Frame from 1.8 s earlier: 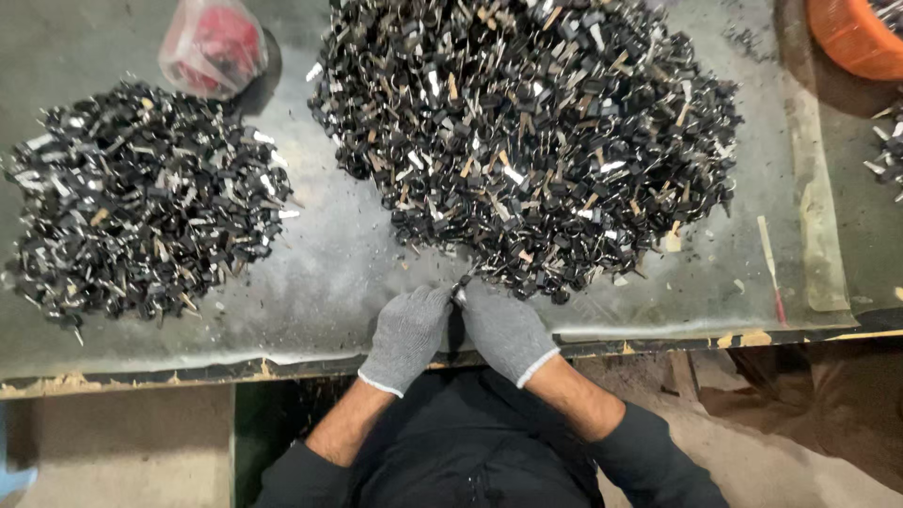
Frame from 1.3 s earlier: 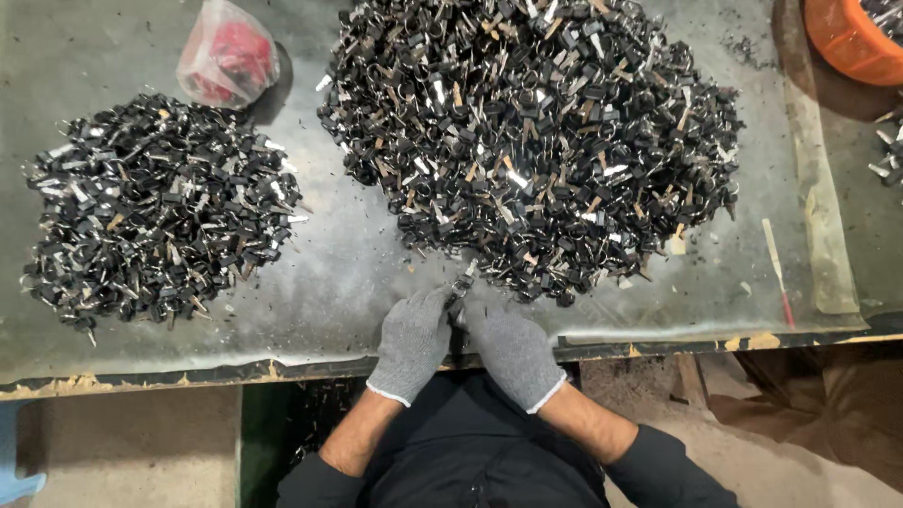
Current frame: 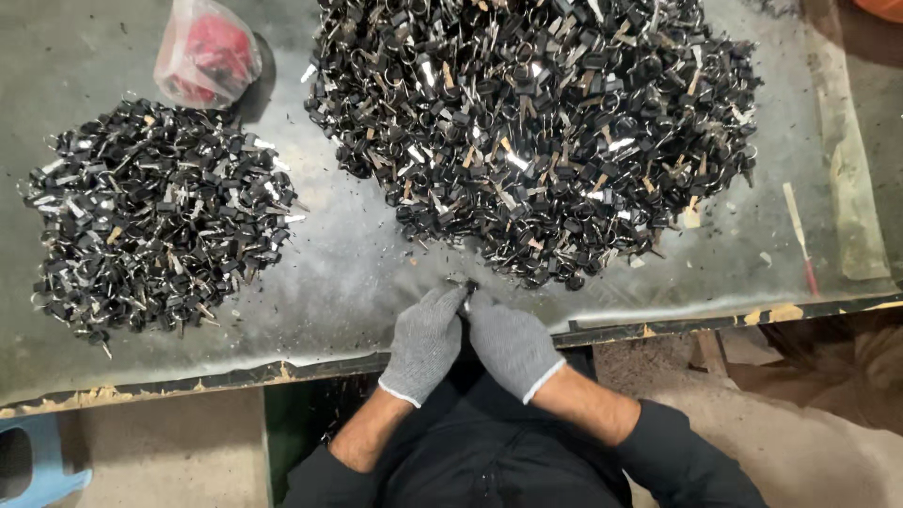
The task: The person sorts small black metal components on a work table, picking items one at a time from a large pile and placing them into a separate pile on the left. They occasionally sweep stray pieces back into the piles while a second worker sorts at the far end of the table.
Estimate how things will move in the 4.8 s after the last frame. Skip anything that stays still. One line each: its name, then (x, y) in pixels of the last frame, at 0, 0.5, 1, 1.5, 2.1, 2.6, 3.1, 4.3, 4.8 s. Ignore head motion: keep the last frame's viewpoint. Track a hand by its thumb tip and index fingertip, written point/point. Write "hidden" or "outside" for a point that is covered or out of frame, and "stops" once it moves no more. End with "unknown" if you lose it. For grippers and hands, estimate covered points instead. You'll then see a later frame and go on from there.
black-headed keys on a ring: hidden hidden hidden (409, 232) (429, 255) (460, 275) stops
left hand: (449, 315)/(464, 289) (454, 311)/(456, 295) (451, 316)/(463, 292) (418, 240)/(398, 221) (442, 262)/(431, 244) (460, 291)/(456, 272) (453, 299)/(454, 285) stops
right hand: (481, 318)/(487, 312) (477, 319)/(478, 301) (483, 315)/(494, 308) (457, 318)/(456, 274) (468, 328)/(475, 303) (472, 321)/(484, 302) (474, 300)/(480, 256) (485, 300)/(487, 267) (484, 307)/(485, 295)

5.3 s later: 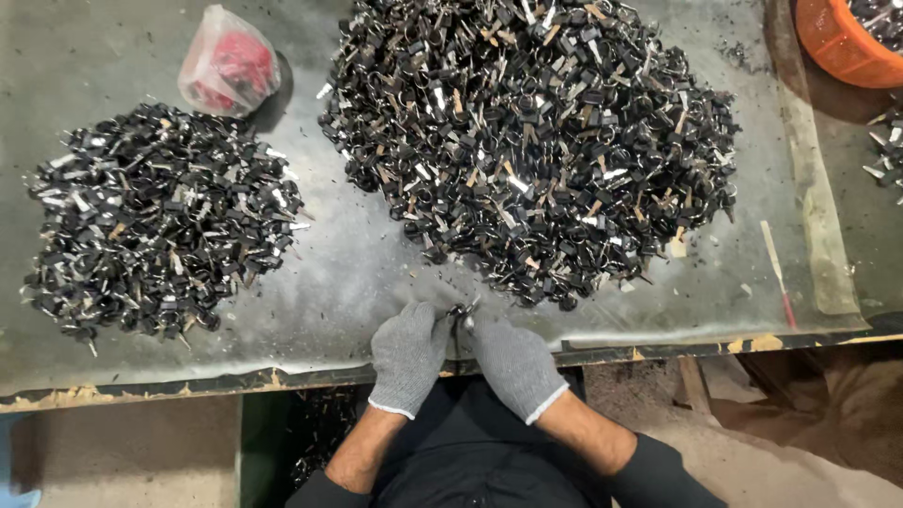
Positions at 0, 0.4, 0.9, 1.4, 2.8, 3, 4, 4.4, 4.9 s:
small metal trimming tool: (468, 322) (471, 310) (475, 312) (480, 314) (468, 311) (478, 307) (462, 317) (484, 299) (472, 324)
black-headed keys on a ring: (460, 310) (462, 303) (461, 304) (460, 303) (464, 292) (467, 290) (465, 289) (461, 293) (458, 296)
left hand: (447, 321)/(438, 318) (448, 327)/(444, 326) (460, 325)/(445, 331) (464, 309)/(461, 293) (447, 322)/(453, 303) (448, 317)/(453, 298) (445, 325)/(454, 301) (448, 318)/(439, 290) (448, 319)/(447, 297)
right hand: (479, 342)/(482, 324) (464, 325)/(478, 318) (472, 328)/(480, 313) (491, 340)/(503, 337) (480, 322)/(481, 300) (477, 325)/(482, 306) (478, 329)/(485, 317) (477, 313)/(488, 300) (493, 331)/(492, 313)

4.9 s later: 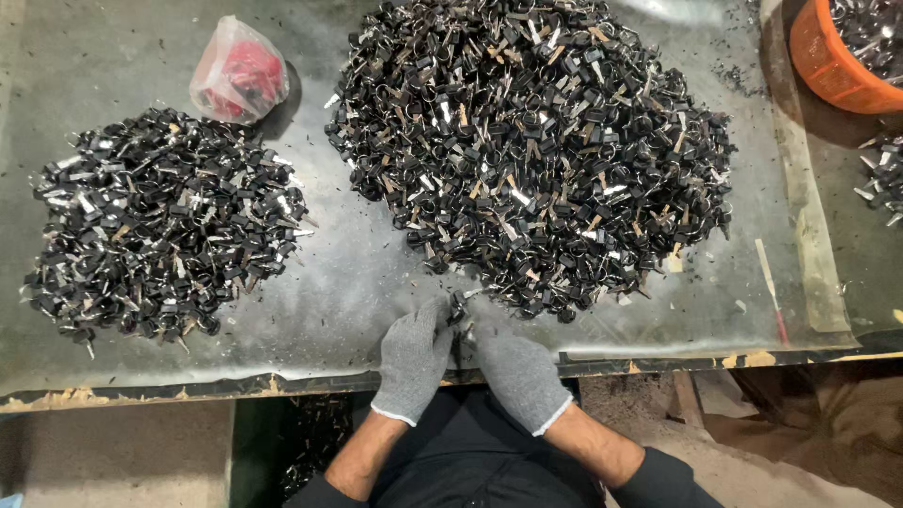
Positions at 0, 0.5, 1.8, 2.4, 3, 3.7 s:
small metal trimming tool: (470, 333) (470, 325) hidden (468, 310) (477, 320) (469, 318)
left hand: (447, 328)/(447, 306) (447, 333)/(453, 317) (467, 323)/(465, 305) (446, 326)/(452, 313) stops
right hand: (491, 341)/(490, 322) (479, 328)/(489, 315) (470, 370)/(473, 356) (459, 325)/(467, 307) (480, 335)/(488, 324) (487, 325)/(486, 311)

